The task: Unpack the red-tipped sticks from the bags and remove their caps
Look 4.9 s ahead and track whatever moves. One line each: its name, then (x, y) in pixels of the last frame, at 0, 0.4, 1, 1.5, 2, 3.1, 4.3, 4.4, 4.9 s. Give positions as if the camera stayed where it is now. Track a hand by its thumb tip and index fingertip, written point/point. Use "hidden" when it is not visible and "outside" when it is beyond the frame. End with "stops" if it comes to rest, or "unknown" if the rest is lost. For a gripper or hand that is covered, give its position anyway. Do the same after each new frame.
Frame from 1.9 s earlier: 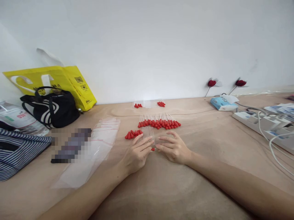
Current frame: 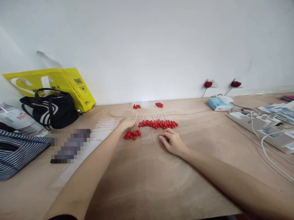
red rubber cap: (135, 125) (142, 139) (149, 144) (150, 146) (150, 148) (122, 131) (121, 138) stops
clear glass dropper tube: (136, 118) (154, 134) (156, 143) (157, 145) (156, 147) (157, 132) (154, 138) (154, 138) hidden
red rubber cap: hidden hidden hidden hidden hidden hidden (156, 125) (155, 125) (146, 140)
clear glass dropper tube: hidden hidden hidden hidden hidden hidden (155, 118) (155, 118) (141, 132)
left hand: (136, 120)/(133, 123) (142, 141)/(142, 141) (148, 147)/(147, 149) (150, 147)/(153, 143) (149, 148)/(153, 145) (123, 133)/(122, 127) (121, 132)/(120, 133) (123, 132)/(122, 134) (144, 138)/(148, 140)
right hand: (162, 137)/(160, 139) (167, 142)/(165, 131) (158, 147)/(152, 142) (156, 147)/(151, 144) (157, 148)/(153, 147) (163, 136)/(160, 135) (151, 125)/(153, 122) (151, 123)/(153, 123) (148, 144)/(147, 144)

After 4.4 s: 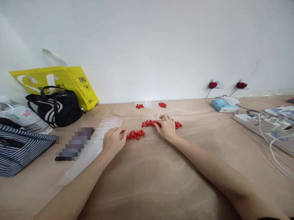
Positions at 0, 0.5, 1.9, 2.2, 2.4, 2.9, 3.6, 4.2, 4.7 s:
red rubber cap: (159, 125) (150, 140) (156, 150) (155, 151) (149, 149) (129, 140) (129, 140) (130, 139) hidden
clear glass dropper tube: (158, 118) (146, 132) (162, 150) (161, 150) (162, 146) (161, 132) (157, 137) (159, 137) (159, 137)
left hand: (126, 131)/(125, 133) (149, 138)/(153, 140) (155, 151)/(157, 152) (154, 151)/(157, 153) (149, 149)/(151, 151) (128, 143)/(129, 140) (128, 141)/(125, 141) (129, 141)/(125, 141) (136, 140)/(133, 143)
right hand: (155, 123)/(156, 123) (152, 145)/(151, 144) (164, 151)/(160, 151) (164, 151)/(160, 152) (167, 148)/(162, 147) (169, 138)/(163, 133) (156, 140)/(156, 137) (158, 147)/(157, 134) (156, 122)/(158, 123)

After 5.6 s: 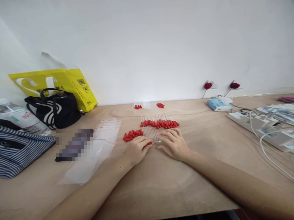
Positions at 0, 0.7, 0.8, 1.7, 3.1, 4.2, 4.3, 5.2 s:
red rubber cap: (149, 143) (154, 145) (154, 146) (153, 148) (123, 129) hidden hidden hidden
clear glass dropper tube: (157, 142) (160, 145) (160, 146) (159, 148) (158, 136) (160, 136) (160, 136) hidden
red rubber cap: hidden hidden hidden hidden hidden (146, 129) (149, 136) (154, 144)
clear glass dropper tube: hidden hidden hidden hidden hidden (150, 122) (156, 128) (160, 143)
left hand: (151, 144)/(153, 143) (154, 147)/(157, 144) (153, 147)/(156, 145) (151, 148)/(154, 150) (127, 129)/(127, 128) (145, 132)/(147, 128) (147, 140)/(148, 137) (153, 146)/(156, 143)
right hand: (159, 147)/(158, 139) (159, 147)/(155, 145) (160, 147)/(156, 146) (162, 149)/(157, 149) (159, 138)/(159, 139) (165, 135)/(163, 128) (163, 139)/(161, 127) (160, 145)/(155, 143)

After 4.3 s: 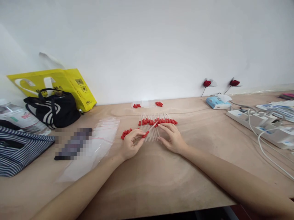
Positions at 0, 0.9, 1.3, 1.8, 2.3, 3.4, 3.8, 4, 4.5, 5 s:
red rubber cap: (146, 134) (151, 142) (151, 143) (151, 144) (127, 130) (124, 126) (123, 127) (122, 128) stops
clear glass dropper tube: (153, 126) (157, 142) (157, 143) (157, 145) (161, 130) (160, 135) (160, 135) (160, 135) hidden hidden
red rubber cap: hidden hidden hidden (139, 123) (139, 123) (139, 123) (139, 123) (141, 126) (148, 138) (150, 141)
clear glass dropper tube: hidden hidden hidden (140, 117) (140, 117) (140, 117) (141, 116) (137, 114) (156, 137) (157, 141)
left hand: (143, 139)/(145, 136) (150, 145)/(153, 141) (150, 145)/(151, 146) (148, 146)/(151, 148) (128, 131)/(130, 129) (129, 124)/(128, 125) (143, 122)/(138, 127) (138, 118)/(134, 122) (147, 139)/(147, 140) (151, 142)/(153, 138)
right hand: (160, 138)/(158, 126) (157, 144)/(152, 141) (158, 144)/(153, 144) (159, 144)/(153, 145) (167, 133)/(161, 127) (161, 133)/(158, 134) (162, 132)/(160, 132) (162, 133)/(160, 132) (158, 141)/(155, 131) (159, 141)/(152, 140)

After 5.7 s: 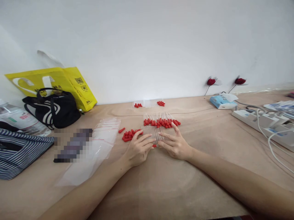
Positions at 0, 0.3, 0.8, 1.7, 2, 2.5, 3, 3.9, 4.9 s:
red rubber cap: (154, 145) (154, 146) (123, 128) (120, 133) stops
clear glass dropper tube: (160, 145) (159, 146) (166, 130) (163, 136) (164, 137) (164, 137) hidden hidden hidden
red rubber cap: hidden hidden hidden (144, 123) (145, 121) (144, 129) (153, 142) (155, 144) (149, 142)
clear glass dropper tube: hidden hidden hidden (145, 116) (145, 116) (151, 122) (162, 141) (161, 143) (164, 135)
left hand: (152, 146)/(156, 147) (149, 146)/(154, 148) (123, 129)/(125, 125) (142, 125)/(139, 127) (149, 122)/(144, 126) (143, 132)/(141, 132) (149, 145)/(150, 143) (151, 145)/(155, 145) (147, 143)/(149, 141)
right hand: (163, 145)/(157, 146) (165, 144)/(159, 145) (172, 133)/(166, 126) (164, 135)/(161, 136) (167, 132)/(163, 133) (167, 133)/(166, 123) (161, 142)/(156, 140) (162, 145)/(156, 144) (171, 136)/(165, 132)

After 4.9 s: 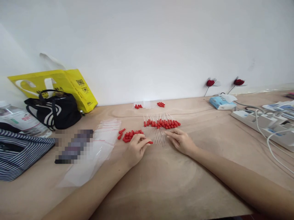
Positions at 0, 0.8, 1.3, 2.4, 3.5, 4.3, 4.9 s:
red rubber cap: (150, 142) (118, 130) hidden hidden hidden hidden hidden
red rubber cap: hidden (145, 124) (145, 123) (154, 142) (156, 146) (137, 130) (127, 129)
clear glass dropper tube: hidden (145, 118) (144, 117) (162, 142) (162, 146) (167, 131) (166, 137)
left hand: (147, 143)/(149, 142) (125, 129)/(123, 131) (145, 122)/(143, 128) (155, 144)/(155, 141) (153, 147)/(158, 148) (135, 133)/(137, 128) (132, 128)/(130, 130)
right hand: (171, 137)/(165, 133) (165, 139)/(163, 138) (166, 139)/(163, 137) (163, 142)/(161, 141) (164, 146)/(158, 147) (173, 136)/(166, 132) (166, 138)/(164, 138)

